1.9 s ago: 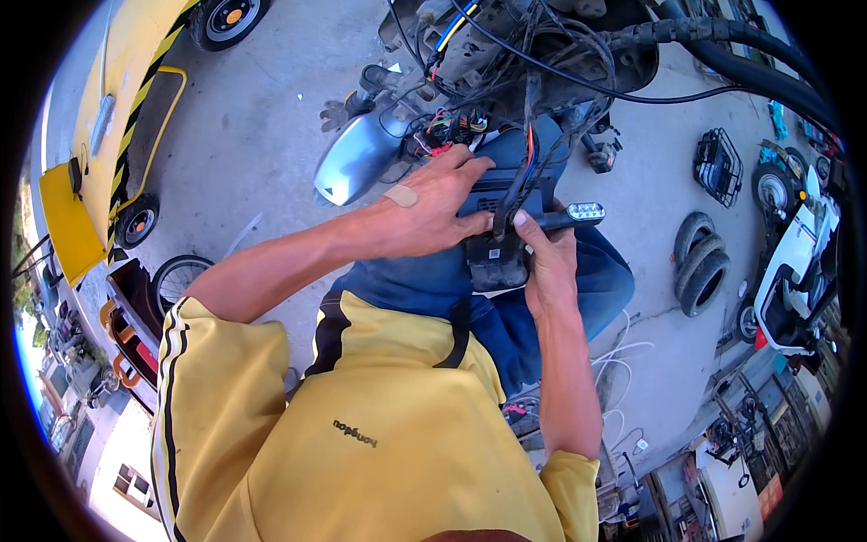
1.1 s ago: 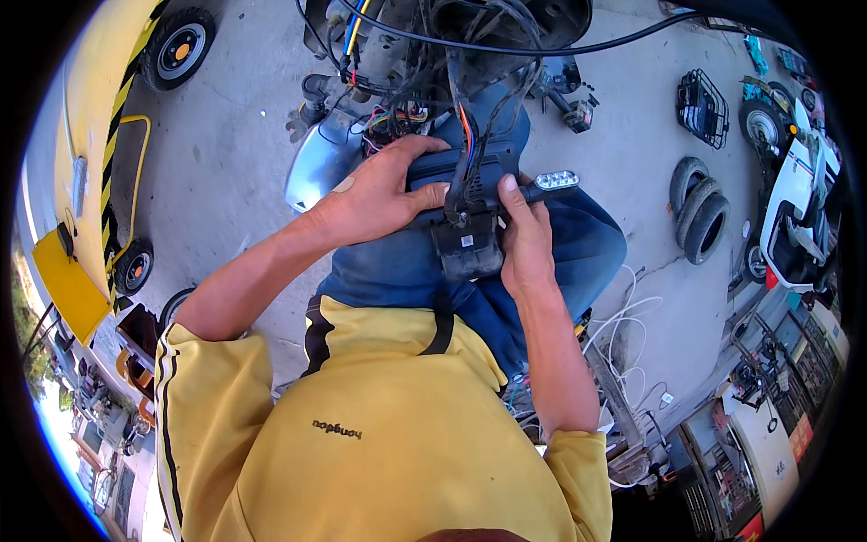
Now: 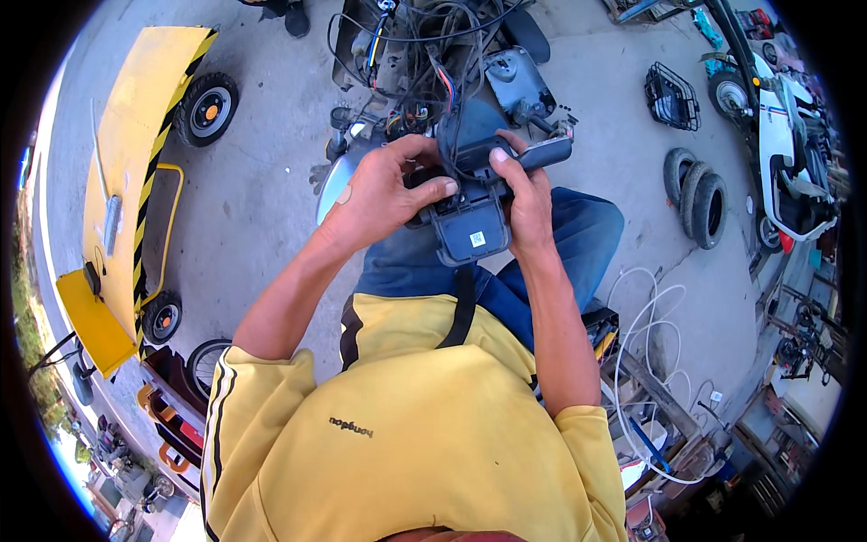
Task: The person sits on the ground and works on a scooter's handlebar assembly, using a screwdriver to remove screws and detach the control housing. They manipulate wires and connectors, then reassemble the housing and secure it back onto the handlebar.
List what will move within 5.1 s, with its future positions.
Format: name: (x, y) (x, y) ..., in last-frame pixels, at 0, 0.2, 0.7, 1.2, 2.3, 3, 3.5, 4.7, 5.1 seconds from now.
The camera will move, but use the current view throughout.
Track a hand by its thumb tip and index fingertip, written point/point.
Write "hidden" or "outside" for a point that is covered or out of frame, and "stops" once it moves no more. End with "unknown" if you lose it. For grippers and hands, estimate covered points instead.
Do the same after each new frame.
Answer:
black scooter display housing with turn signals: (471, 190) (471, 187) (478, 190) (445, 135) (434, 26) (398, 47) (422, 8) outside outside
left hand: (451, 185)/(442, 162) (455, 186)/(442, 159) (420, 228)/(435, 160) (402, 173)/(395, 120) (357, 23)/outside outside (329, 2)/outside outside (551, 20)/outside
right hand: (500, 151)/(498, 136) (499, 147)/(498, 130) (524, 135)/(497, 145) (530, 117)/(482, 133) outside (449, 86)/(470, 44) outside outside outside

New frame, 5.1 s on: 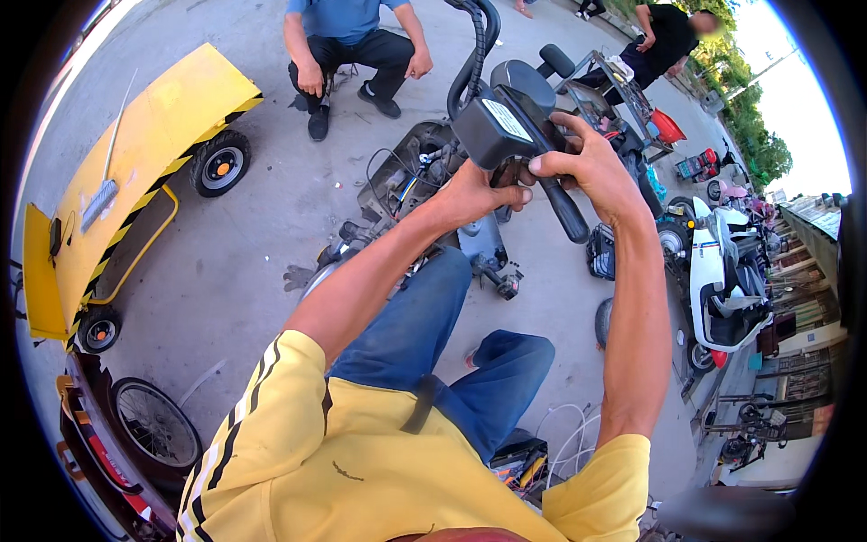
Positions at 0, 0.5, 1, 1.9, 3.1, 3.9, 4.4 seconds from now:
black scooter display housing with turn signals: (512, 133) (525, 178) (535, 181) (499, 155) (484, 153) (483, 120) (488, 119)
left hand: (530, 200)/(531, 172) (491, 230)/(496, 219) (491, 224)/(496, 213) (465, 207)/(471, 188) (422, 162)/(447, 140) (445, 71)/(463, 126) (455, 150)/(454, 143)
right hand: (539, 168)/(554, 125) (539, 221)/(558, 155) (537, 226)/(569, 155) (501, 204)/(551, 125) (484, 163)/(488, 159) (501, 147)/(522, 126) (514, 145)/(524, 135)

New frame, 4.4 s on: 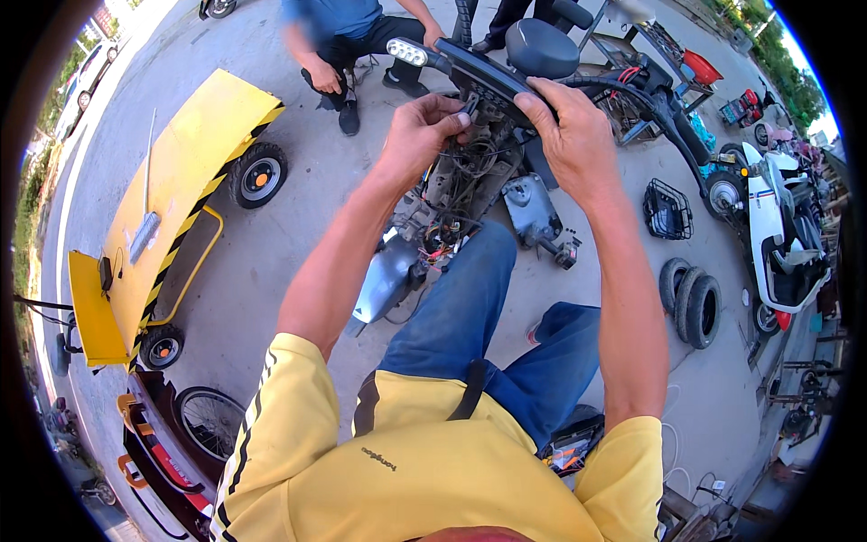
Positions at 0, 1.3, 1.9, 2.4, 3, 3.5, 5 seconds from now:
black scooter display housing with turn signals: (490, 79) (481, 100) (437, 178) (554, 189) (561, 218) (551, 232) (546, 241)
left hand: (466, 118)/(465, 111) (472, 115)/(458, 107) (430, 180)/(426, 161) (501, 198)/(497, 182) (515, 207)/(515, 192) (508, 216)/(517, 189) (498, 221)/(505, 181)
right hand: (520, 100)/(533, 87) (497, 151)/(522, 98) (470, 220)/(498, 170) (546, 237)/(560, 196) (552, 247)/(543, 215) (550, 256)/(535, 225) (548, 268)/(523, 237)

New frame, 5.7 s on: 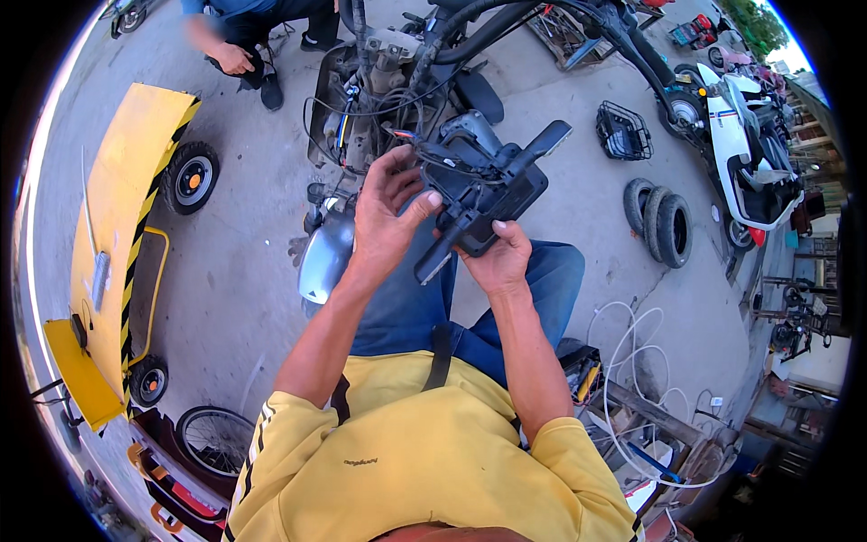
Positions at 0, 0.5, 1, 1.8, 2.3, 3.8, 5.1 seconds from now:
black scooter display housing with turn signals: (488, 192) (475, 188) (464, 184) (461, 197) (442, 205) (439, 207) (453, 218)
left hand: (438, 197)/(405, 148) (471, 237)/(434, 184) (461, 231)/(424, 180) (446, 221)/(423, 195) (423, 226)/(404, 204) (428, 245)/(400, 202) (429, 252)/(411, 215)
right hand: (502, 224)/(466, 189) (495, 226)/(470, 191) (483, 217)/(466, 192) (464, 219)/(467, 208) (454, 225)/(450, 215) (448, 235)/(451, 217) (461, 239)/(465, 217)

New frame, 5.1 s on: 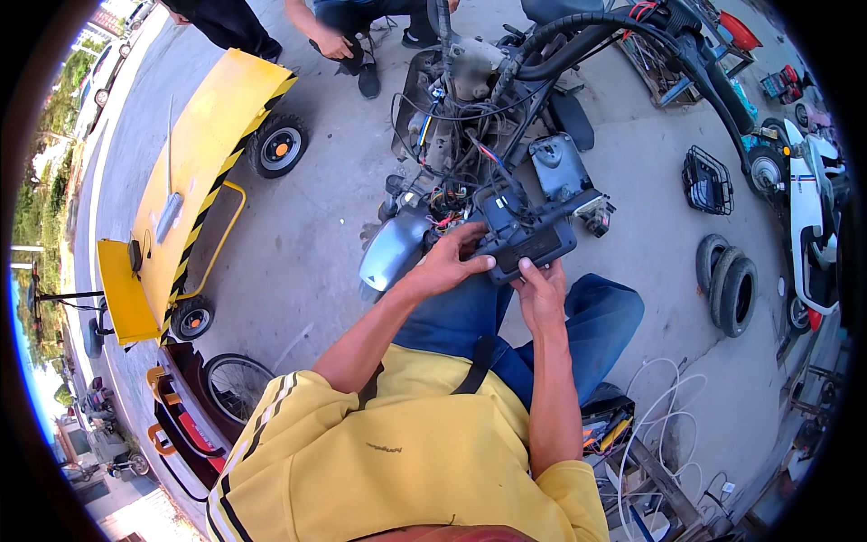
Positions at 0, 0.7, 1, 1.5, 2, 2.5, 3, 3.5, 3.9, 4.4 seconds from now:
black scooter display housing with turn signals: (523, 236) (485, 228) (429, 232) (394, 247) (457, 233) (479, 243) (495, 250) (487, 248) (491, 250) (494, 251)
small black mounting bracket: (605, 198) (605, 198) (605, 198) (607, 209) (622, 206) (547, 265) (516, 284) (514, 278) hidden hidden
left hand: (492, 264)/(483, 224) (455, 255)/(440, 219) (413, 264)/(396, 224) (415, 251)/(376, 214) (460, 252)/(442, 224) (452, 263)/(441, 227) (475, 284)/(480, 244) (473, 250)/(476, 237) (479, 233)/(482, 222) (480, 239)/(484, 228)
right hand: (525, 258)/(535, 238) (586, 242)/(582, 242) (604, 228)/(603, 230) (602, 209)/(607, 216) (620, 203)/(618, 207) (547, 272)/(544, 266) (493, 274)/(497, 269) (498, 276)/(505, 272) (502, 276)/(536, 257) (502, 275)/(533, 252)

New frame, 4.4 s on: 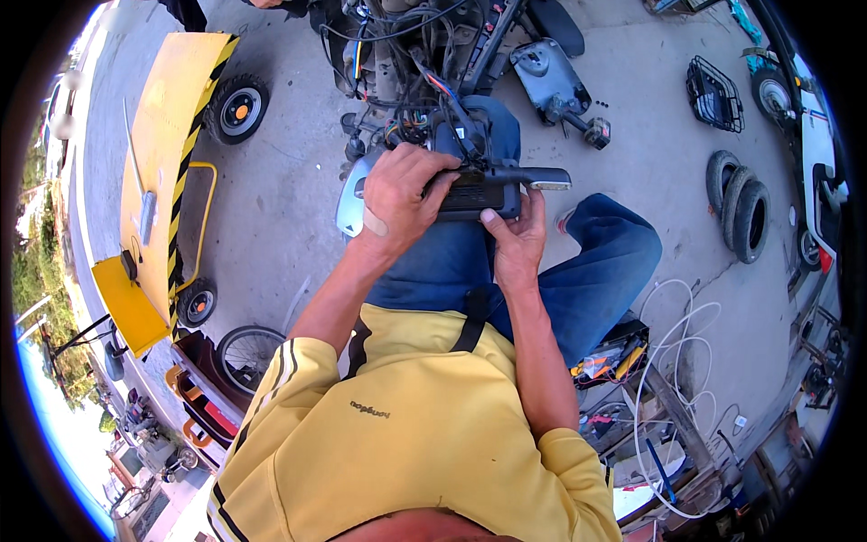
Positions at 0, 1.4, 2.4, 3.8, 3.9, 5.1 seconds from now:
black scooter display housing with turn signals: (470, 186) (464, 176) (462, 175) (460, 174) (462, 173) (490, 186)
left hand: (449, 176)/(451, 162) outside outside outside outside outside
right hand: (485, 211)/(520, 179) (485, 208)/(518, 173) (483, 205)/(516, 171) (482, 203)/(515, 170) (482, 204)/(515, 170) (533, 220)/(535, 187)

